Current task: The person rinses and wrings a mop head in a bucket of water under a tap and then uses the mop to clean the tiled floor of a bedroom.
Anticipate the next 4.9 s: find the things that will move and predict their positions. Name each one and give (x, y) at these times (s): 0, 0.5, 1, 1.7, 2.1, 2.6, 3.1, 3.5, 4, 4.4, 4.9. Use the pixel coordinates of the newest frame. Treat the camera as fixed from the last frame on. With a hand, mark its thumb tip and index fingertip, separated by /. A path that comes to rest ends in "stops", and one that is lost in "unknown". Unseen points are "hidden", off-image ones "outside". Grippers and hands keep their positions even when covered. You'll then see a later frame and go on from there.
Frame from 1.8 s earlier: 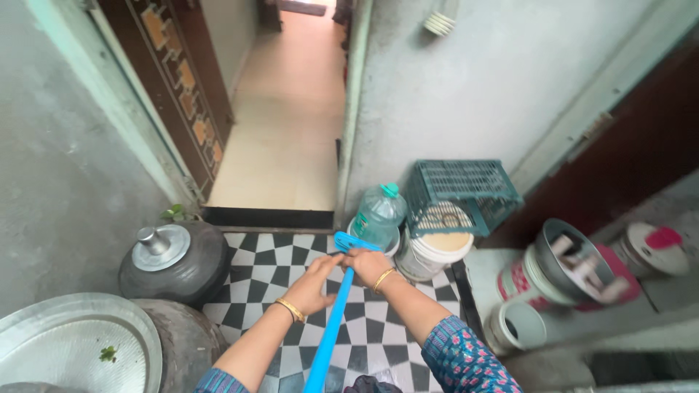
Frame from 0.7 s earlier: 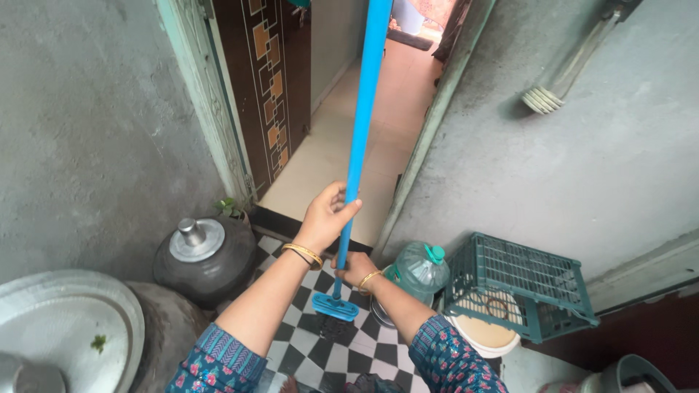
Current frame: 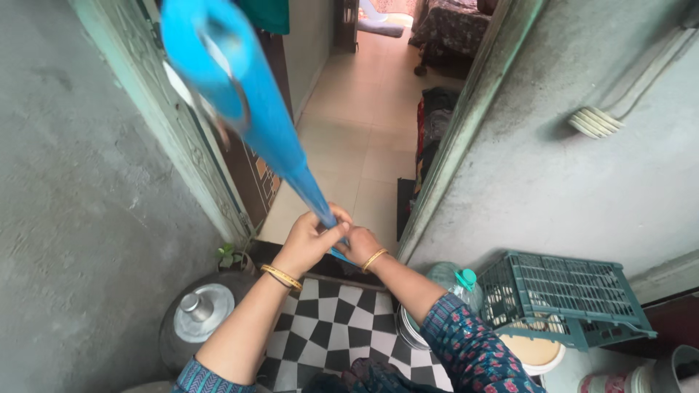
blue-handled string mop: (319, 207) (314, 215) (332, 184) (348, 103) (354, 107) (365, 135) (376, 117) (377, 114) (373, 106) (372, 100) (377, 70)
left hand: (346, 227)/(347, 225) (341, 208)/(339, 205) (348, 163)/(344, 163) (350, 70)/(353, 67) (352, 77)/(357, 71) (358, 126)/(367, 125) (355, 122)/(359, 122) (352, 119)/(355, 119) (342, 111)/(344, 112) (349, 96)/(352, 97) (360, 92)/(362, 92)
right hand: (334, 245)/(334, 228) (335, 216)/(335, 206) (338, 183)/(336, 176) (339, 135)/(340, 131) (349, 115)/(350, 112) (360, 144)/(359, 148) (374, 132)/(374, 132) (376, 132)/(378, 130) (375, 132)/(378, 130) (377, 125)/(381, 123) (383, 88)/(383, 88)

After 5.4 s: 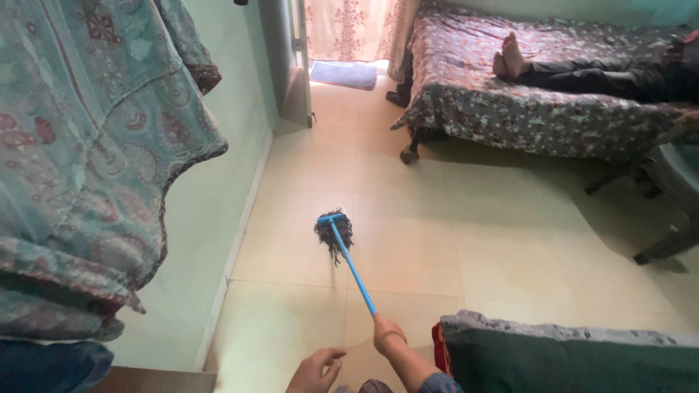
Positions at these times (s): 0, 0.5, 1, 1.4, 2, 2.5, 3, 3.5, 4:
blue-handled string mop: (357, 277) (361, 347) (358, 308) (346, 226) (409, 280) (415, 295) (383, 207) (388, 253) (373, 246)
left hand: (338, 364)/(341, 352) (341, 375)/(348, 365) (327, 355)/(332, 348) (333, 311)/(335, 304) (359, 294)/(362, 289) (356, 296)/(361, 291) (347, 279)/(351, 272) (366, 273)/(369, 269) (361, 280)/(363, 276)
right hand: (380, 329)/(377, 317) outside (390, 372)/(386, 354) (366, 258)/(363, 252) (461, 352)/(453, 333) (446, 363)/(446, 345) (385, 243)/(391, 236) (415, 307)/(414, 291) (397, 289)/(398, 276)

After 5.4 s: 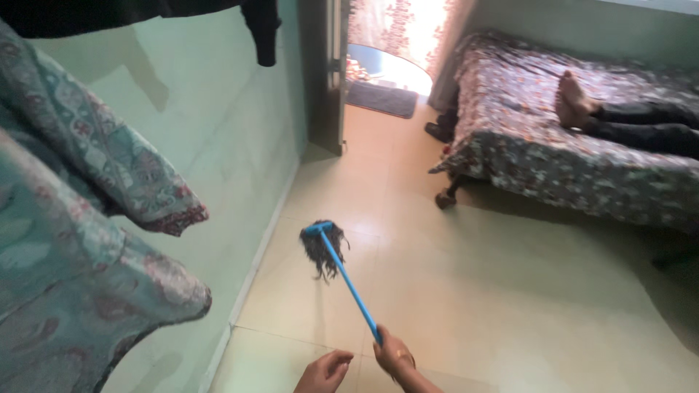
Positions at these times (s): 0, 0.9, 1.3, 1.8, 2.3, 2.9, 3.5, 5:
blue-handled string mop: (349, 284) (309, 313) (301, 288) (388, 263) (509, 348) outside (520, 392) (551, 370)
left hand: (345, 364)/(349, 355) (338, 362)/(340, 353) (334, 354)/(326, 339) (351, 354)/(345, 342) (391, 371)/(386, 356) outside outside outside
right hand: (375, 342)/(379, 324) (348, 386)/(345, 364) (317, 338)/(315, 321) (403, 316)/(403, 302) outside/(507, 386) outside (475, 392)/outside (514, 387)/(510, 379)

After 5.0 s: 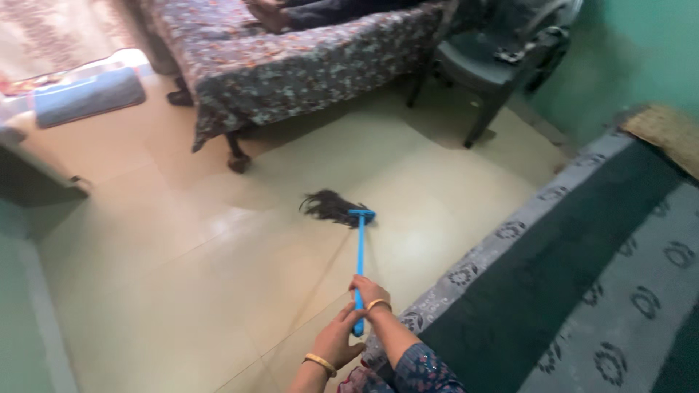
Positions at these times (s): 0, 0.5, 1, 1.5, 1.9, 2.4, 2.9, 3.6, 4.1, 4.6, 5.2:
blue-handled string mop: (360, 260) (417, 301) (318, 335) outside (345, 352) (392, 295) (245, 296) (183, 312) (354, 225) (445, 263) (331, 302)
left hand: (360, 342)/(364, 311) (381, 357)/(390, 338) outside outside outside (365, 349)/(371, 333) (250, 370)/(241, 354) (242, 358)/(232, 347) (298, 316)/(291, 287) (317, 311)/(312, 285) outside/(313, 347)
right hand: (352, 290)/(347, 287) (383, 316)/(390, 316) (283, 370)/(290, 364) outside (324, 371)/(331, 367) (360, 311)/(370, 313) (243, 339)/(244, 329) (209, 353)/(211, 347) (347, 255)/(353, 253) (416, 262)/(426, 269) (308, 333)/(314, 333)

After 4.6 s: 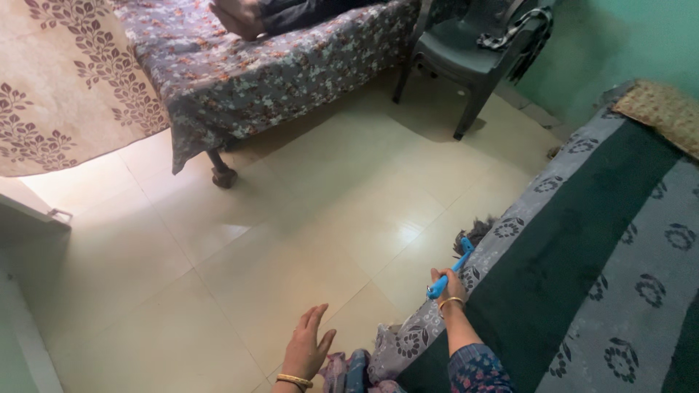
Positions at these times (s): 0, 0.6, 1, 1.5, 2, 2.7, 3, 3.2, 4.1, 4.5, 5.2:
blue-handled string mop: (458, 265) (345, 319) outside outside (397, 321) (256, 303) (190, 348) (196, 350) (315, 249) (375, 238) (250, 280)
left hand: (333, 332)/(325, 304) outside/(335, 377) outside outside outside outside outside outside outside/(247, 377) (264, 391)/(249, 372) outside/(232, 388)
right hand: (429, 267)/(438, 272) (325, 354)/(330, 354) outside outside (372, 337)/(378, 339) (221, 351)/(233, 342) (198, 388)/(185, 377) (224, 372)/outside (329, 280)/(331, 268) (372, 272)/(369, 277) (262, 341)/(266, 317)

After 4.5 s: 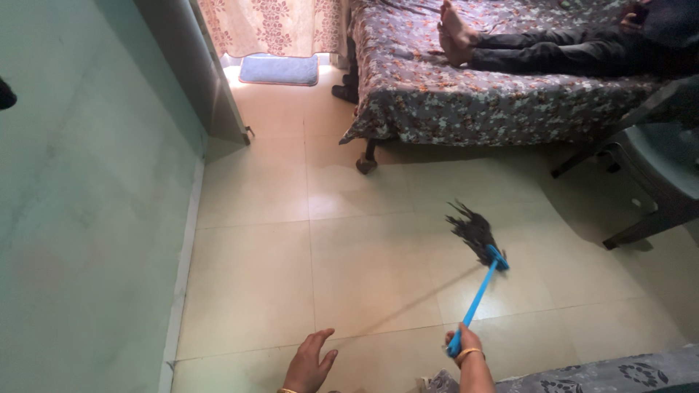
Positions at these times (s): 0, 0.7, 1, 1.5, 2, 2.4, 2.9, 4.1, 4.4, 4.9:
blue-handled string mop: (479, 295) (359, 261) (289, 248) (262, 305) (346, 336) (433, 359) outside (395, 390) (463, 366) (489, 372)
left hand: (335, 352)/(331, 329) (318, 352)/(314, 332) (290, 365)/(283, 344) (293, 369)/(285, 348) outside outside outside outside outside outside
right hand: (459, 322)/(454, 325) (344, 314)/(354, 297) (297, 295)/(301, 282) (308, 350)/(303, 328) (381, 389)/(376, 367) outside outside outside outside/(476, 392) outside

